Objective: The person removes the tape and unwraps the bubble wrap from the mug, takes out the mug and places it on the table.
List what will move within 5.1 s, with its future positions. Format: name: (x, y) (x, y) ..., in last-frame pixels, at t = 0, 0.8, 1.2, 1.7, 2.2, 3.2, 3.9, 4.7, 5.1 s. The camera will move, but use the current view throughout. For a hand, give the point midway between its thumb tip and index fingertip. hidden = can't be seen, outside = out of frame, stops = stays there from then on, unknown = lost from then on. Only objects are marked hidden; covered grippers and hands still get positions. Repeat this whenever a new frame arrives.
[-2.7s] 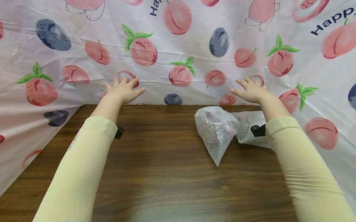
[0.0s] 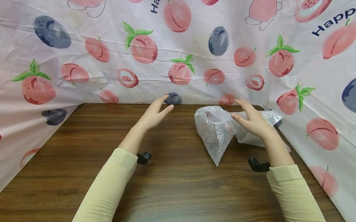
left hand: (165, 101) (175, 106) (179, 109) (185, 112) (192, 116) (196, 119) stops
right hand: (226, 108) (222, 115) (219, 119) (218, 121) (217, 122) (218, 122) (216, 122) stops

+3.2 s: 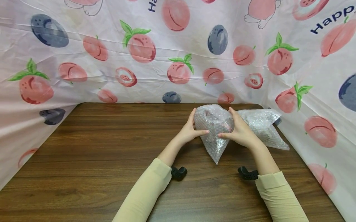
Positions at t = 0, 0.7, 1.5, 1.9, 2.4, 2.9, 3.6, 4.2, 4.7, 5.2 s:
bubble wrap sheet: (214, 129) (213, 130) (213, 129) (212, 128) (211, 129) (210, 128) (205, 127) (201, 127) (194, 128) (186, 129)
left hand: (195, 118) (196, 118) (196, 118) (195, 118) (195, 117) (194, 116) (189, 116) (184, 115) (177, 116) (169, 117)
right hand: (217, 121) (215, 121) (214, 121) (214, 121) (213, 121) (212, 120) (207, 119) (202, 119) (196, 119) (189, 120)

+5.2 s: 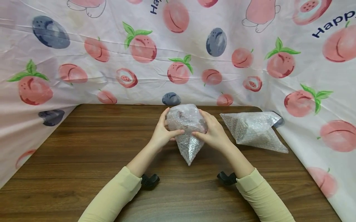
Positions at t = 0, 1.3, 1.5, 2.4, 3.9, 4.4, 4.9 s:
bubble wrap sheet: (187, 130) (178, 132) (178, 133) (177, 133) (179, 135) stops
left hand: (170, 118) (161, 121) (160, 122) (160, 123) (162, 120) (163, 121) unknown
right hand: (189, 121) (179, 123) (179, 124) (178, 124) (183, 122) (182, 125) (178, 126)

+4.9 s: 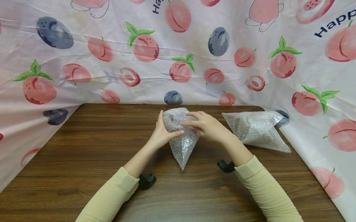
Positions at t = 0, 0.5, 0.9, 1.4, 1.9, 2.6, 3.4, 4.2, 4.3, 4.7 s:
right hand: (180, 125) (182, 125) (184, 125) (185, 124) (185, 120) (187, 114) (194, 117) (198, 112) (200, 112) (203, 111)

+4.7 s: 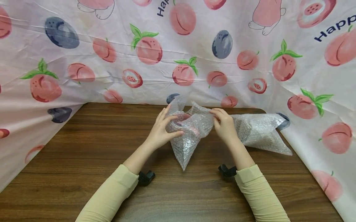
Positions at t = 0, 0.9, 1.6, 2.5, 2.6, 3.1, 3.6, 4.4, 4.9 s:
bubble wrap sheet: (187, 133) (189, 135) (191, 138) (195, 140) (196, 141) (197, 142) stops
right hand: (205, 114) (205, 116) (205, 118) (207, 132) (206, 132) (209, 139) (210, 146) (208, 150) (208, 150)

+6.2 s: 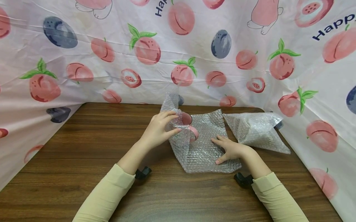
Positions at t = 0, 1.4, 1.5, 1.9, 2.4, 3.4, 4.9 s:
left hand: (173, 123) (173, 126) (173, 126) (171, 127) (175, 130) (175, 127) (164, 125)

